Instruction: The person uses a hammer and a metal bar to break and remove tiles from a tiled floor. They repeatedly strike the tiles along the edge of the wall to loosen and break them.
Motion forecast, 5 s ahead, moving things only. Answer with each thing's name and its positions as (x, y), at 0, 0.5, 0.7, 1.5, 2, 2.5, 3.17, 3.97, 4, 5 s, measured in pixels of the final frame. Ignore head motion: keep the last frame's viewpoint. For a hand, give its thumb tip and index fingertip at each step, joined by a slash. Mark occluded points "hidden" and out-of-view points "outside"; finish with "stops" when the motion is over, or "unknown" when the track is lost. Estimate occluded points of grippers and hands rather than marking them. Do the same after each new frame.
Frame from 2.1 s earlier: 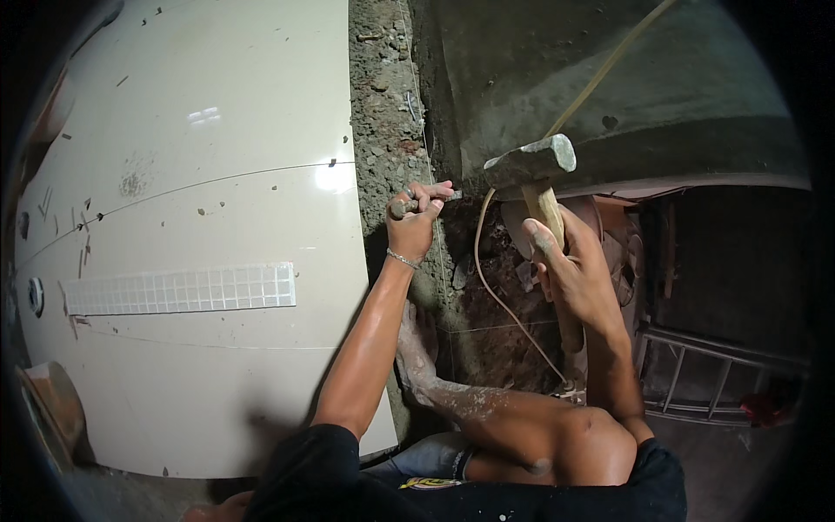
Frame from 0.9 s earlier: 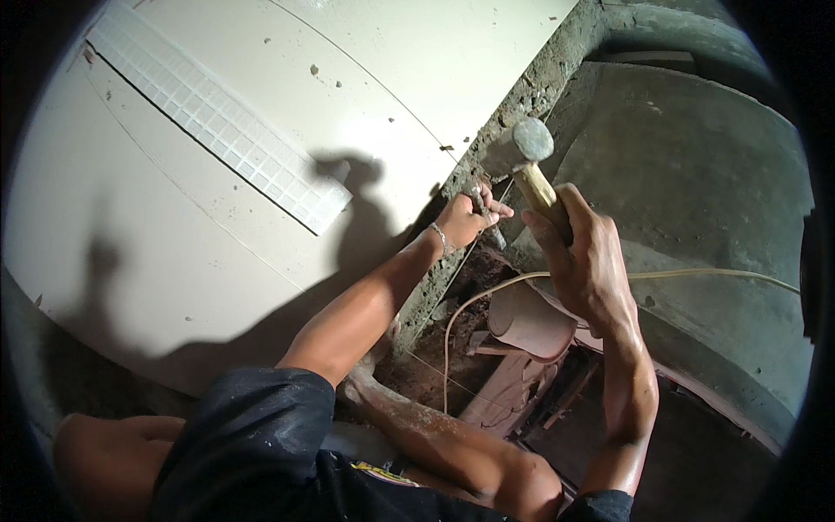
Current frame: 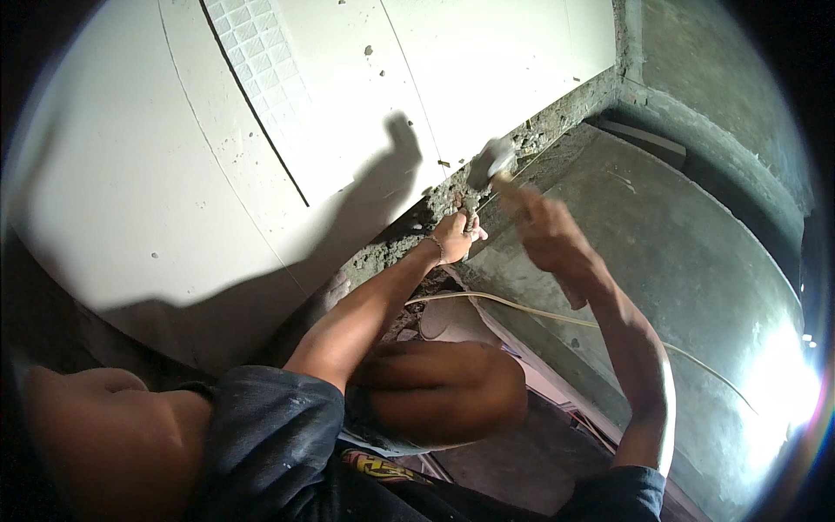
short sledgehammer with wooden handle: (509, 191) (494, 203) (525, 133) (496, 230) (550, 181) (644, 119) (531, 157) (602, 122) (613, 105) (522, 143)
metal chisel bar: (467, 224) (465, 229) (468, 228) (450, 253) (473, 220) (481, 216) (486, 214) (472, 216) stops
left hand: (475, 231)/(471, 230) (471, 234)/(470, 232) (470, 235)/(470, 234) (458, 250)/(456, 254) (477, 219)/(476, 215) (488, 221)/(484, 220) (491, 222)/(490, 221) (476, 214)/(474, 214) stops
right hand: (504, 203)/(514, 198) (503, 220)/(510, 202) (529, 156)/(532, 132) (501, 247)/(498, 237) (548, 203)/(559, 200) (630, 135)/(620, 154) (551, 169)/(549, 179) (588, 147)/(587, 168) (600, 134)/(594, 155) (536, 176)/(532, 164)

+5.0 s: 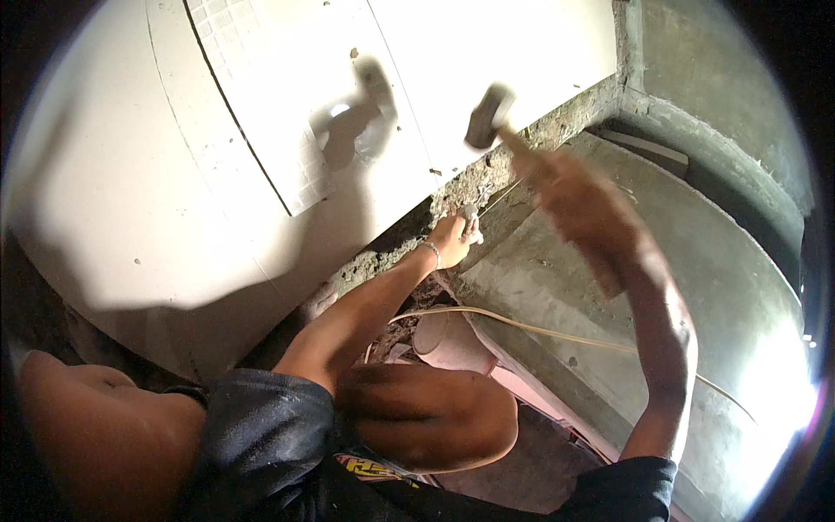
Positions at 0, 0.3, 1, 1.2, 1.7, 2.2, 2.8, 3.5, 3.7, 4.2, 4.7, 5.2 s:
short sledgehammer with wooden handle: (517, 149) (502, 188) (532, 154) (609, 145) (550, 174) (506, 215) (520, 207) (535, 186) (533, 202) (530, 164) (539, 283) (521, 295)
metal chisel bar: (467, 224) (467, 223) (466, 225) (468, 226) (471, 229) (472, 227) (467, 231) (466, 230) (462, 232) (456, 232) (482, 244) (468, 252)
left hand: (468, 232)/(470, 232) (473, 226)/(473, 227) (473, 235)/(471, 234) (470, 237)/(473, 235) (474, 233)/(474, 231) (472, 237)/(474, 237) (476, 239)/(468, 240) (467, 240)/(458, 242) (464, 240)/(459, 239) (459, 243)/(461, 237) (485, 207)/(485, 219) (470, 205)/(464, 225)
right hand: (531, 184)/(528, 172) (496, 198)/(508, 191) (541, 188)/(544, 178) (574, 160)/(571, 169) (530, 188)/(530, 188) (502, 235)/(507, 227) (522, 231)/(524, 216) (518, 210)/(519, 190) (538, 220)/(540, 217) (525, 193)/(525, 169) (526, 293)/(537, 273) (514, 310)/(521, 285)

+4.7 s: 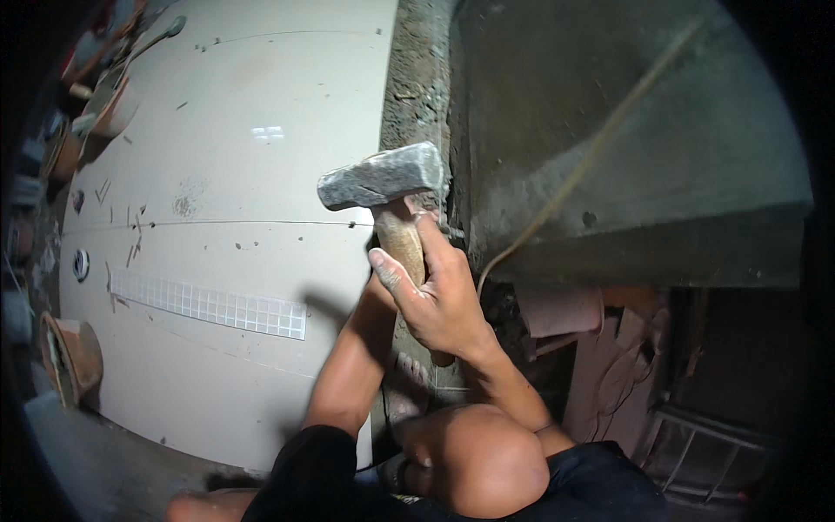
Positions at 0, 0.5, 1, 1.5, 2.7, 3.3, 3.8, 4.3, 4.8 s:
short sledgehammer with wooden handle: (397, 228) (418, 247) (490, 225) (326, 304) (467, 205) (442, 210) (438, 203) (426, 187) (399, 156)
metal chisel bar: (437, 219) (450, 231) (400, 233) (392, 247) (476, 226) (469, 216) (478, 215) (479, 210) (485, 211)
left hand: (396, 201)/(414, 204) (403, 206)/(415, 223) (378, 205)/(385, 232) (359, 222)/(369, 246) (483, 218)/(472, 220) (475, 213)/(468, 213) (481, 215)/(476, 213) (486, 213)/(478, 211) (488, 213)/(476, 206)
right hand: (380, 256)/(391, 223) (410, 270)/(416, 237) (457, 236)/(468, 238) (334, 336)/(343, 310) (439, 233)/(469, 224) (429, 237)/(449, 234) (423, 242)/(446, 238) (405, 236)/(446, 228) (404, 222)/(424, 212)

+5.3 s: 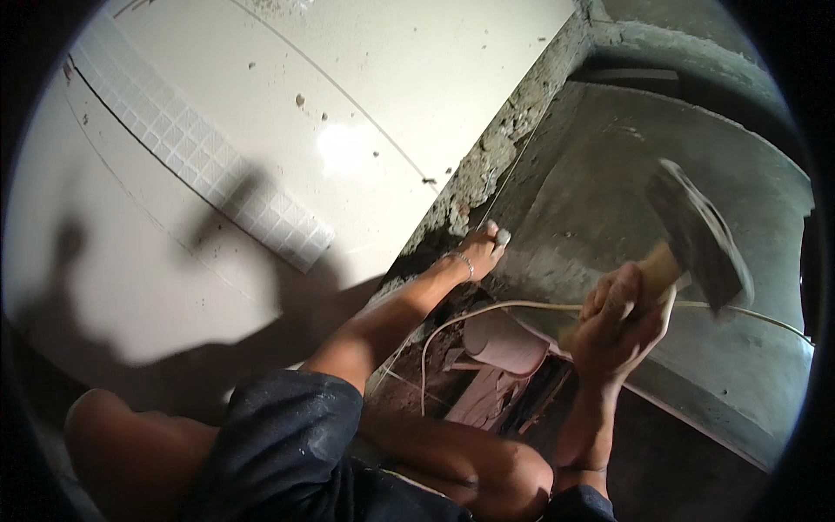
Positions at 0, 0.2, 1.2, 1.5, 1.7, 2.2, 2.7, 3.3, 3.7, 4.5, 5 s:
short sledgehammer with wooden handle: (659, 271) (519, 262) (584, 286) (595, 302) (601, 317) (613, 289) (626, 304) (484, 398) (434, 423) (422, 419) (422, 419)
metal chisel bar: (500, 240) (493, 237) (493, 241) (498, 236) (488, 238) (470, 259) (480, 281) (335, 328) (243, 356) (339, 315) (322, 282)
long-handled hammer with flat blade: (465, 364) (465, 364) (465, 364) (465, 364) (465, 364) (465, 364) (465, 364) (465, 364) (465, 364) (449, 384) (493, 382)
left hand: (500, 242)/(490, 235) (497, 253)/(490, 241) (507, 254)/(499, 244) (514, 236)/(492, 244) (503, 238)/(483, 251) (468, 259)/(452, 275) (484, 289)/(470, 303) (363, 297)/(350, 302) (273, 335)/(272, 332) (399, 348)/(417, 315) (368, 317)/(400, 303)
right hand: (617, 272)/(608, 285) (518, 274)/(534, 276) (549, 290)/(543, 296) (562, 298)/(549, 302) (566, 313)/(553, 318) (566, 305)/(557, 307) (544, 311)/(536, 310) (406, 377)/(415, 372) (381, 399)/(392, 391) (446, 393)/(457, 384) (455, 395)/(453, 383)

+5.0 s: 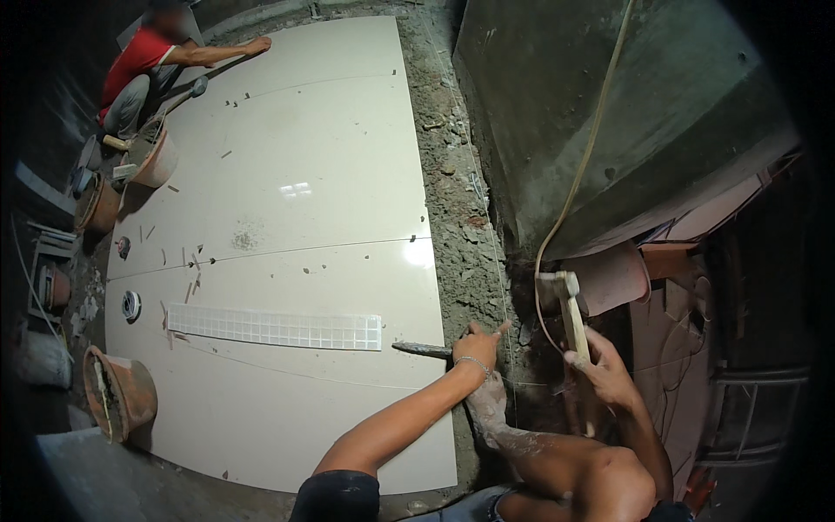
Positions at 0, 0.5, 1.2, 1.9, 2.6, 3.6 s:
metal chisel bar: (431, 351) (423, 340) (427, 335) (416, 338) stops
long-handled hammer with flat blade: (574, 326) (513, 268) (495, 258) (468, 276) (491, 253) (437, 231)
left hand: (483, 351)/(502, 323) (479, 347)/(475, 343) (473, 350)/(475, 339) (465, 354)/(466, 349) (466, 352)/(471, 339) (470, 347)/(470, 340)
right hand: (570, 362)/(567, 353) (516, 323)/(522, 319) (496, 286)/(504, 306) (485, 312)/(495, 304) (487, 283)/(495, 300) (470, 296)/(477, 305)

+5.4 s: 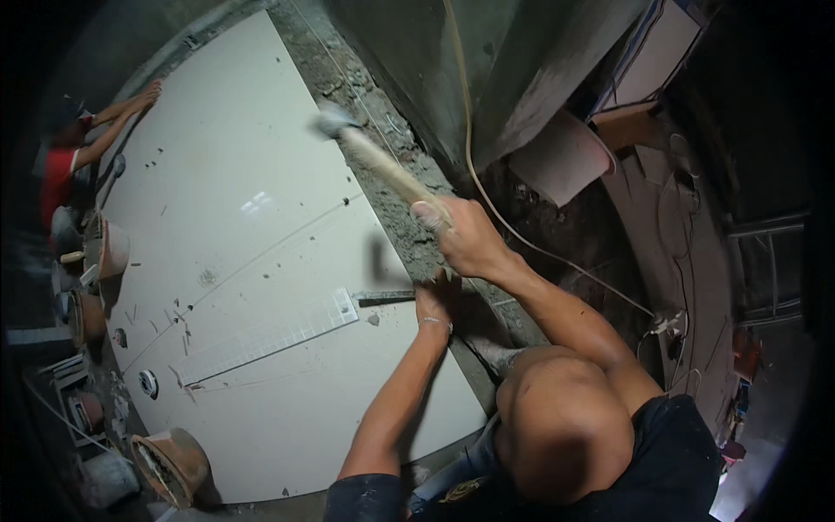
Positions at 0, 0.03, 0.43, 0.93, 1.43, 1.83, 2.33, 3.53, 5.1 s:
metal chisel bar: (393, 294) (393, 297) (393, 291) (396, 290) (396, 290) (403, 286) (414, 282) (418, 280) (410, 283)
long-handled hammer with flat blade: (380, 164) (361, 170) (385, 167) (361, 173) (355, 241) (390, 215) (389, 223) (391, 236) (459, 194)
left hand: (448, 290)/(449, 267) (448, 290)/(449, 267) (452, 277)/(452, 254) (453, 281)/(452, 266) (464, 262)/(456, 254) (458, 274)/(453, 263) (469, 276)/(460, 264) (474, 269)/(471, 259) (462, 277)/(461, 258)
right hand: (440, 223)/(446, 232) (434, 232)/(438, 232) (434, 223)/(438, 226) (428, 223)/(450, 232) (414, 258)/(435, 243) (422, 249)/(442, 240) (418, 252)/(436, 244) (431, 266)/(455, 265) (454, 213)/(478, 234)

